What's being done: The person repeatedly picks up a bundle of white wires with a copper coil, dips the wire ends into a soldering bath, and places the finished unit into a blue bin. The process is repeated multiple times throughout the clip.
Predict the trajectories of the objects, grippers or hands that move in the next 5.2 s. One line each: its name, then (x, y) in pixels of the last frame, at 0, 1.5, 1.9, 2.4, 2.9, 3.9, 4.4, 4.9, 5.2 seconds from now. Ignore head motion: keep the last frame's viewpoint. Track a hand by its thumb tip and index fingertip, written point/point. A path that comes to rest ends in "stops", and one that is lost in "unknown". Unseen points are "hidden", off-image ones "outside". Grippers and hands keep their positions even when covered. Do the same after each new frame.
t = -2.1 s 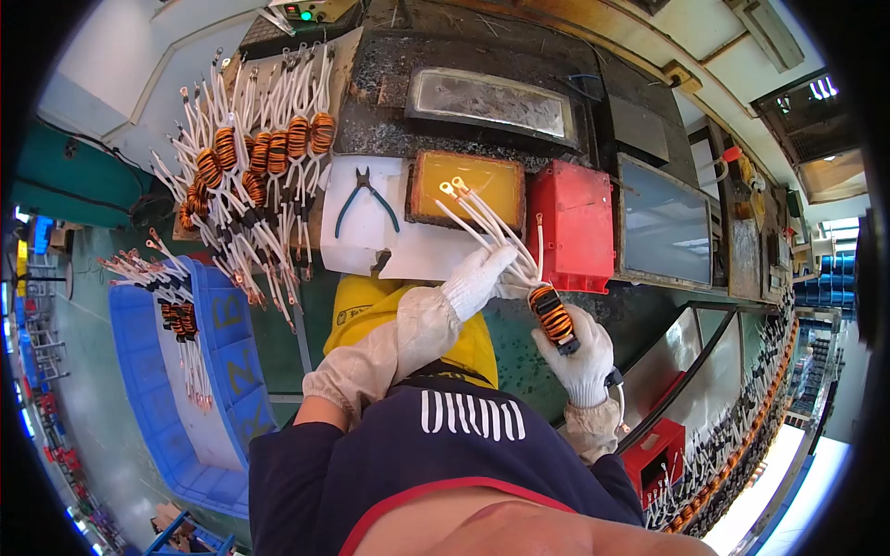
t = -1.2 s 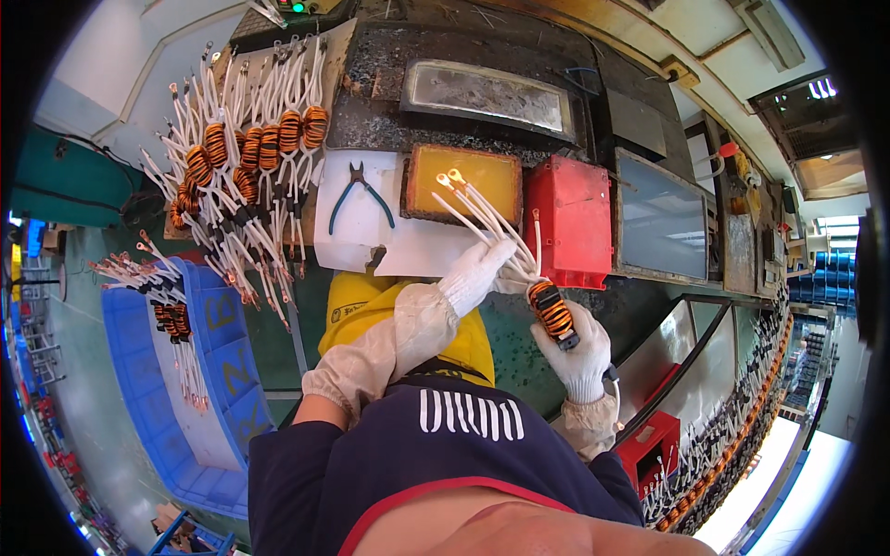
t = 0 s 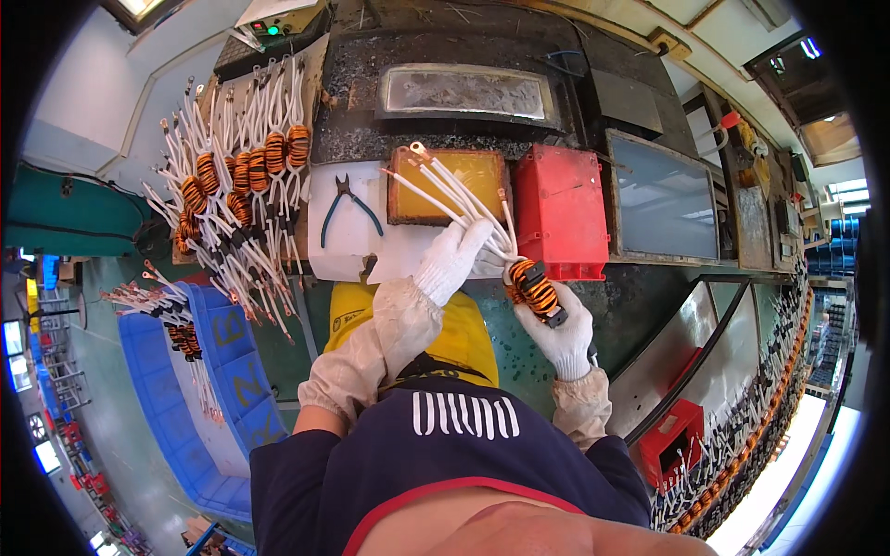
copper coil with white wires: (531, 288) (555, 168) (557, 167) (552, 158) (551, 154) (553, 152) (557, 146) stops
left hand: (486, 224)/(484, 225) (509, 121)/(521, 128) (509, 118)/(521, 126) (506, 117)/(516, 121) stops
right hand: (522, 309)/(541, 285) (551, 190)/(572, 165) (552, 186)/(571, 163) (551, 177)/(568, 154) (550, 175)/(569, 158) (551, 175)/(569, 155) (555, 169)/(570, 155) stops

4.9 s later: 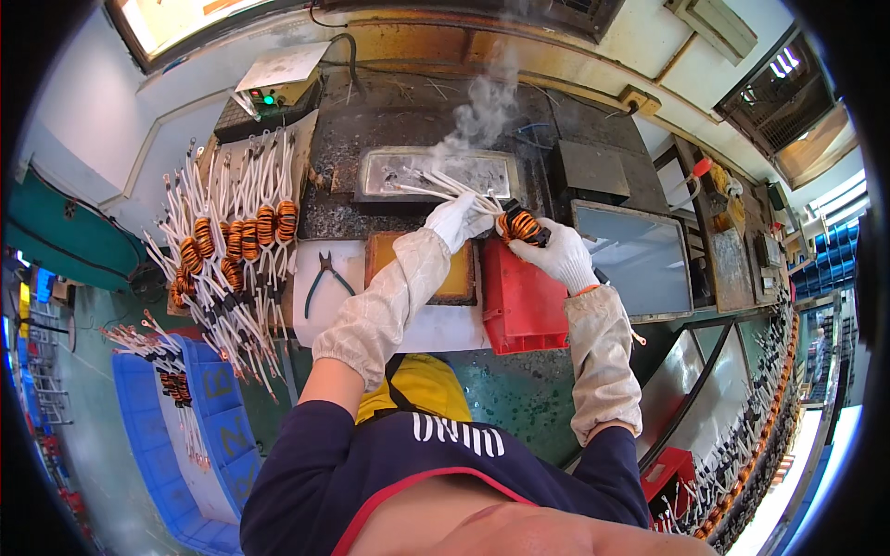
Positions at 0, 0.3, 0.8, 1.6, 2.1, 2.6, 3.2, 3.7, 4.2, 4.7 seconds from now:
copper coil with white wires: (520, 224) (521, 223) (520, 223) (521, 222) (522, 221) (518, 219) (543, 239) (553, 269) (542, 309) (546, 318)
left hand: (470, 192)/(485, 199) (470, 193)/(485, 199) (469, 192)/(482, 197) (467, 191)/(481, 197) (475, 192)/(486, 199) (472, 190)/(481, 199) (495, 200)/(505, 207) (505, 218)/(518, 224) (533, 239)/(537, 243) (559, 287)/(556, 273)
right hand: (516, 246)/(534, 228) (517, 245)/(534, 230) (517, 245)/(533, 231) (517, 245)/(533, 225) (520, 246)/(537, 223) (518, 242)/(537, 222) (544, 263)/(562, 240) (547, 294)/(570, 273) (526, 321)/(554, 307) (525, 323)/(547, 315)

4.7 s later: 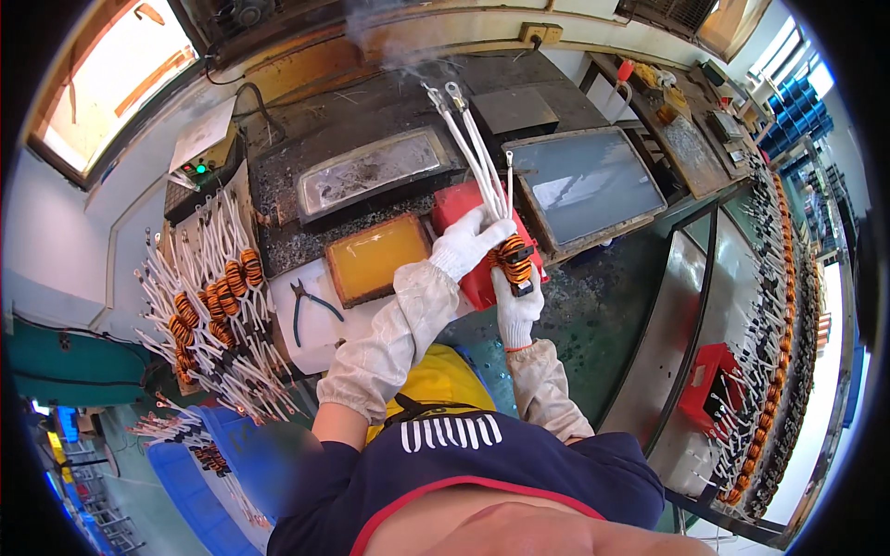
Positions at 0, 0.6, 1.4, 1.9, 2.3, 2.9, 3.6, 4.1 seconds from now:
copper coil with white wires: (513, 260) (511, 260) (514, 259) (513, 261) (512, 261) (512, 261) (519, 253) (531, 269)
left hand: (509, 224)/(505, 214) (510, 219)/(510, 203) (505, 263)/(498, 227) (500, 255)/(500, 229) (496, 258)/(495, 235) (500, 258)/(495, 236) (502, 254)/(500, 230) (533, 276)/(518, 241)
right hand: (497, 273)/(516, 258) (495, 276)/(513, 259) (497, 275)/(516, 258) (532, 281)/(537, 251) (504, 206)/(501, 191) (519, 207)/(517, 190) (507, 270)/(531, 246) (553, 265)/(538, 245)

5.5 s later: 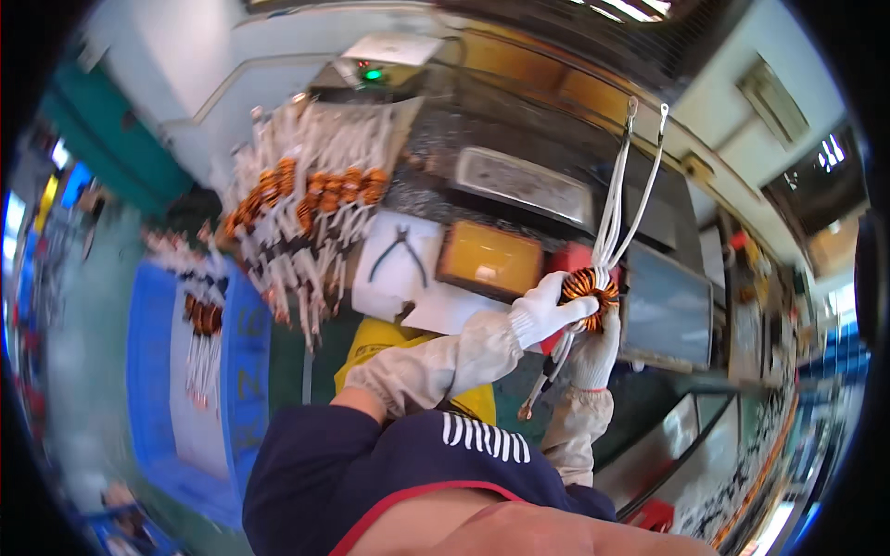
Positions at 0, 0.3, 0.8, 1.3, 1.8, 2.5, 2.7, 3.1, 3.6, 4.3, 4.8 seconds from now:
copper coil with white wires: (590, 296) (468, 228) (309, 187) (301, 182) (309, 191) (299, 185) stops
left hand: (584, 303)/(567, 283) (471, 219)/(476, 216) (319, 179)/(308, 180) (313, 174)/(288, 187) (308, 171)/(278, 183) (290, 233)/(287, 229) (230, 263)/(233, 259) (166, 325)/(169, 328) (189, 315)/(185, 324) stops
right hand: (614, 309)/(598, 281) (553, 269)/(554, 243) (567, 280)/(566, 271) (564, 282)/(563, 273) (565, 282)/(563, 273) (570, 280)/(569, 271) (573, 278)/(571, 271) (577, 276)/(575, 267) stops

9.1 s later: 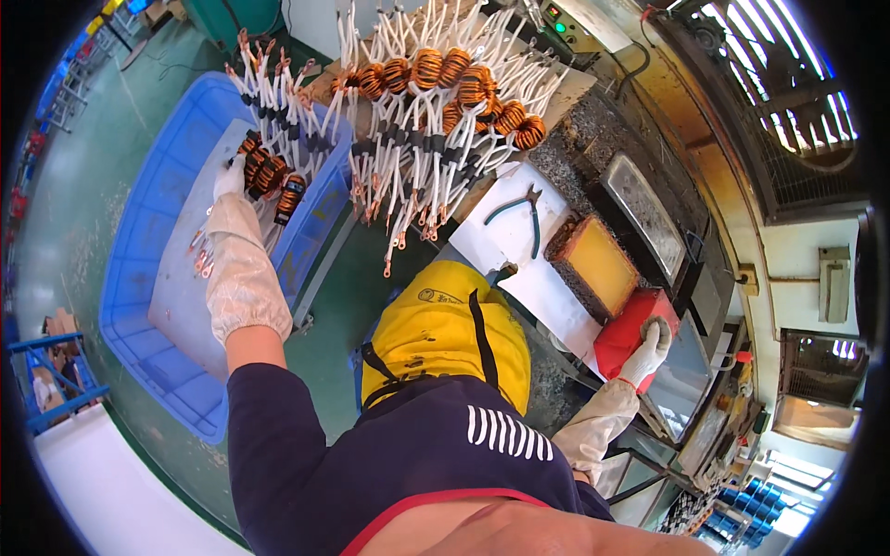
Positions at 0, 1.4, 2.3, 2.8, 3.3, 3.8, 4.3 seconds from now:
copper coil with white wires: (248, 147) (298, 131) (571, 369) (566, 366) (557, 382) (547, 388) (558, 382)
left hand: (240, 155)/(232, 163) (267, 130)/(262, 146) (585, 369)/(584, 362) (537, 265)/(547, 278) (542, 273)/(542, 291) (525, 255)/(531, 276) (530, 279)/(527, 290)
right hand: (656, 325)/(658, 319) (605, 316)/(620, 305) (551, 360)/(580, 344) (553, 384)/(561, 350) (545, 396)/(562, 370) (540, 400)/(557, 384) (548, 389)/(571, 376)

